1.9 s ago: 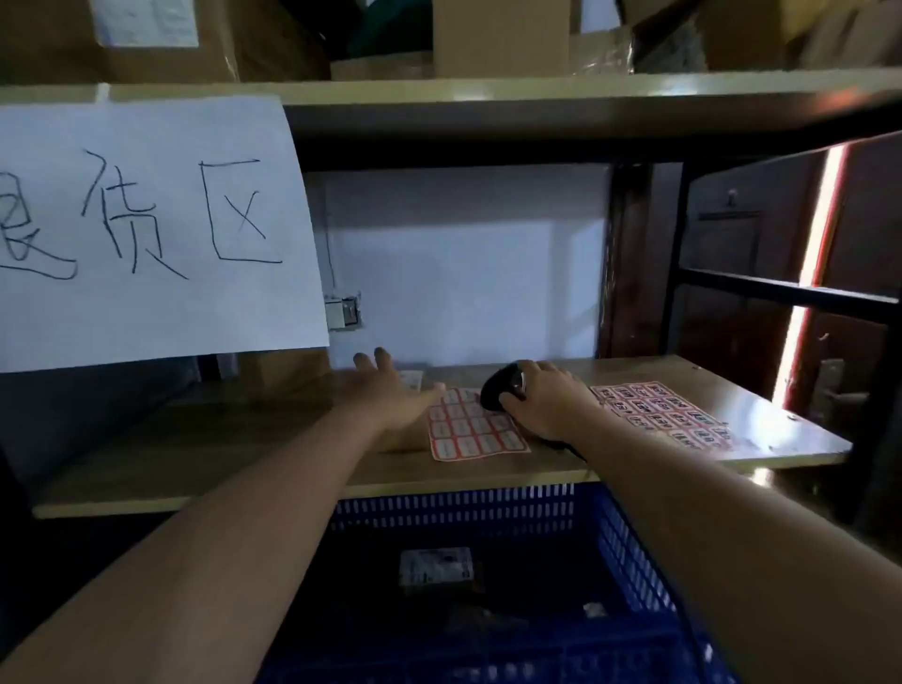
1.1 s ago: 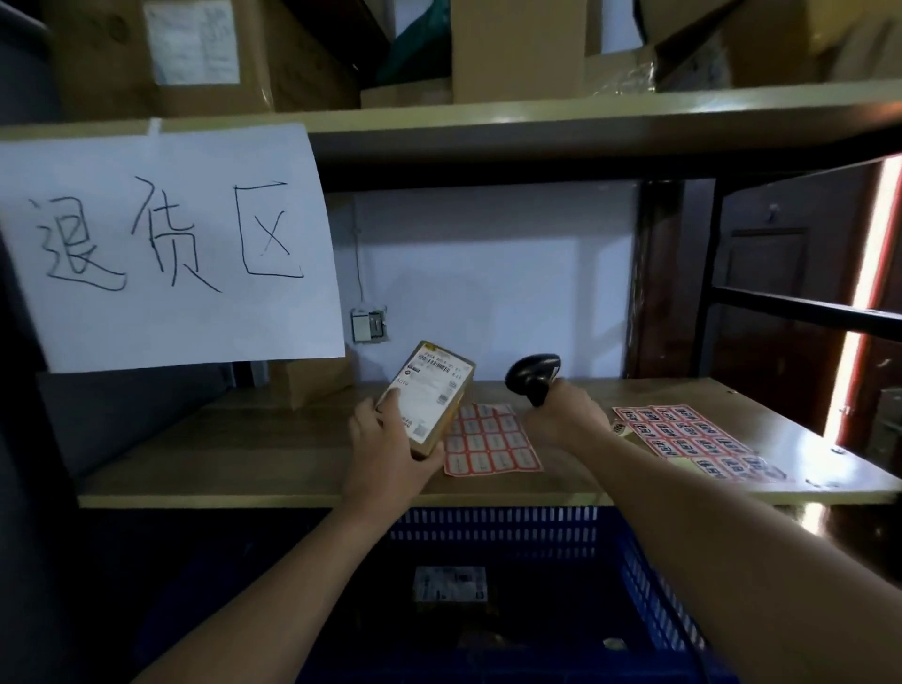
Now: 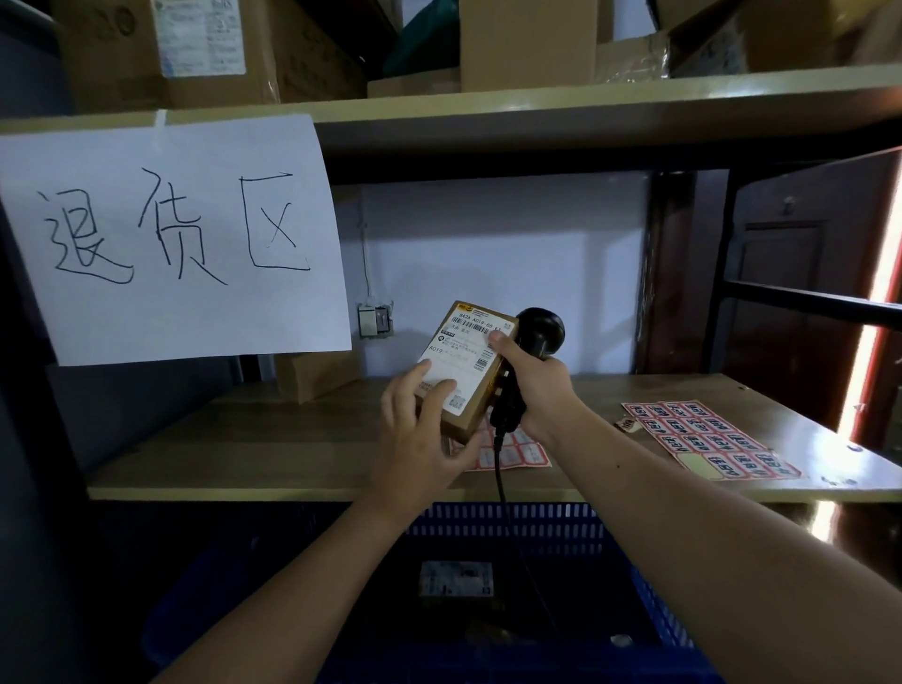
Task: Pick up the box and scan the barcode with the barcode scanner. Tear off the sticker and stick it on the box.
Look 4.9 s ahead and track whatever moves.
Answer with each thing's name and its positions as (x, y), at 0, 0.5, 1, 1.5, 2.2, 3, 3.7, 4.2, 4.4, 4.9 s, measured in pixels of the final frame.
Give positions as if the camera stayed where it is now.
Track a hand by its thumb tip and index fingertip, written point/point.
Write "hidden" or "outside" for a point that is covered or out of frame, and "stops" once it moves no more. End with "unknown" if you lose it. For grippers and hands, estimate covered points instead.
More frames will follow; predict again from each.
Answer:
small cardboard box with shipping label: (464, 368) (462, 375) (471, 371) (442, 360) (433, 356) (394, 354) (404, 369) (424, 396) (439, 407) (441, 412)
black barcode scanner: (524, 362) (520, 375) (539, 378) (570, 363) (542, 346) (503, 328) (501, 372) (538, 382) stops
left hand: (479, 434)/(448, 384) (472, 439)/(446, 393) (475, 433)/(462, 393) (417, 427)/(431, 387) (417, 434)/(426, 396) (400, 423)/(387, 382) (418, 435)/(398, 394) (435, 435)/(410, 399) (449, 444)/(427, 407) (451, 439)/(426, 399)
right hand: (486, 340)/(492, 353) (484, 353)/(489, 364) (500, 358)/(496, 371) (512, 362)/(513, 380) (485, 358)/(477, 386) (502, 354)/(515, 359) (520, 406)/(538, 409) (605, 393)/(611, 406) (608, 412)/(622, 422) (612, 398)/(602, 395)

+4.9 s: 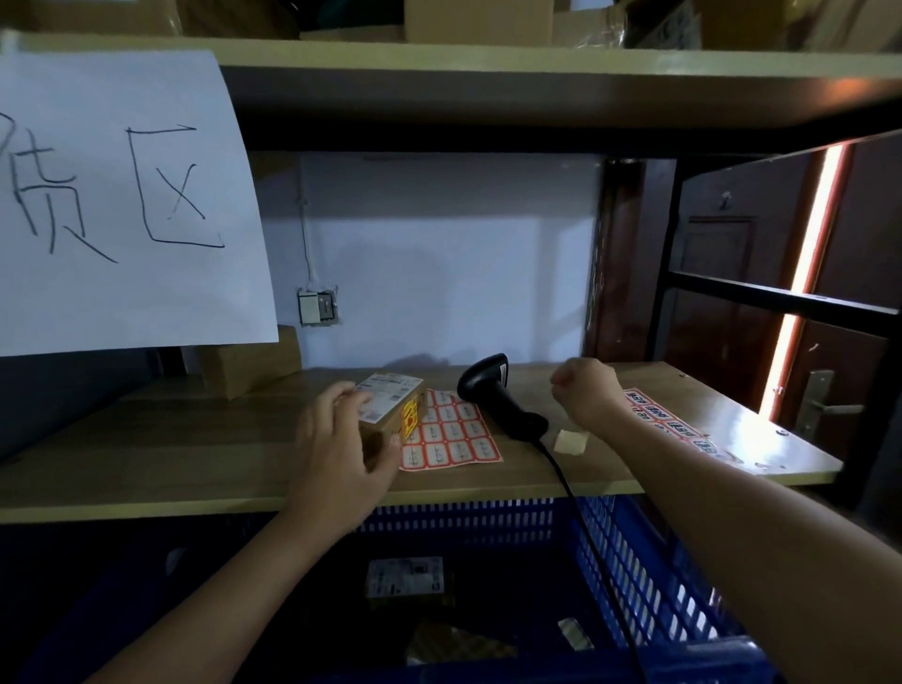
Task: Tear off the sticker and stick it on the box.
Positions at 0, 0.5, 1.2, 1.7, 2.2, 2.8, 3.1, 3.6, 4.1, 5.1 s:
small cardboard box with shipping label: (383, 410) (356, 422) (356, 422) (356, 422) (356, 422) (385, 411) (382, 411) (378, 405) (395, 375) (405, 377)
red-bordered sticker with handwriting: hidden hidden (444, 387) (485, 368) (558, 343) (508, 363) (467, 378) (452, 391) (443, 380) (415, 386)
yellow sticker backing paper: hidden hidden (439, 402) (458, 402) (557, 399) (562, 419) (564, 429) stops
left hand: (397, 437)/(369, 395) (474, 405)/(471, 375) (434, 368)/(420, 351) (446, 380)/(442, 356) (538, 383)/(539, 375) (420, 388)/(422, 382) (396, 439)/(359, 405) (389, 440)/(335, 393) (405, 432)/(356, 380) (416, 438)/(370, 393)
right hand: (564, 389)/(554, 386) (456, 385)/(447, 382) (450, 374)/(448, 380) (500, 361)/(495, 370) (576, 355)/(564, 348) (527, 361)/(514, 361) (486, 375)/(469, 378) (464, 392)/(460, 375) (434, 388)/(433, 366) (425, 388)/(412, 381)

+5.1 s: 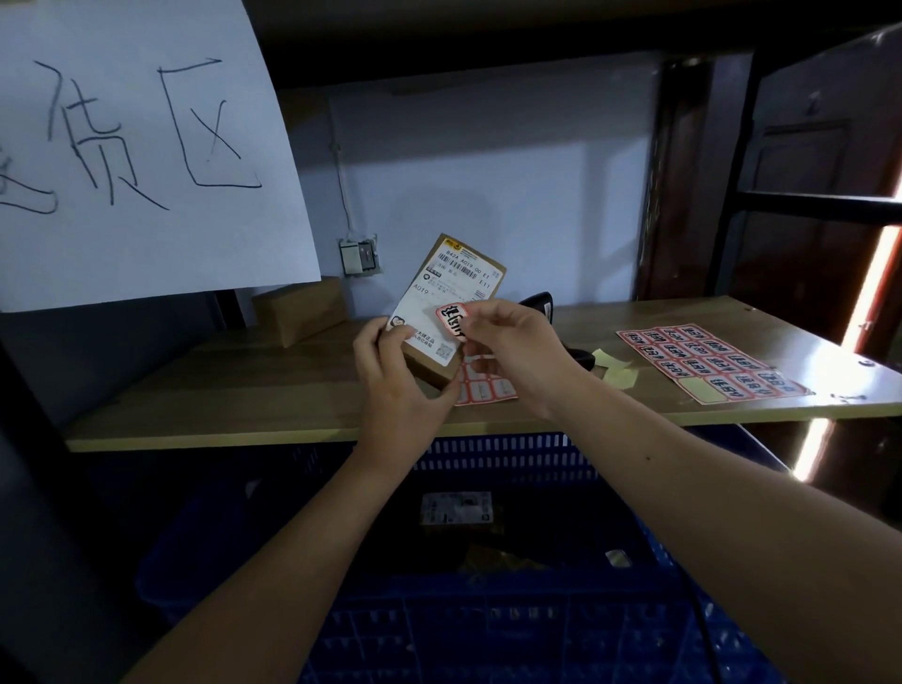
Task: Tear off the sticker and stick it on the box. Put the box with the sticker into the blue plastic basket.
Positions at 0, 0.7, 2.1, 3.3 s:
small cardboard box with shipping label: (444, 307) (452, 306) (445, 300) (463, 382)
red-bordered sticker with handwriting: (455, 320) (449, 322) (456, 333) (456, 415)
left hand: (459, 373)/(412, 330) (466, 380)/(422, 327) (434, 309)/(432, 286) (462, 383)/(447, 350)
right hand: (466, 323)/(453, 317) (454, 312)/(460, 315) (483, 307)/(481, 292) (538, 309)/(536, 296)

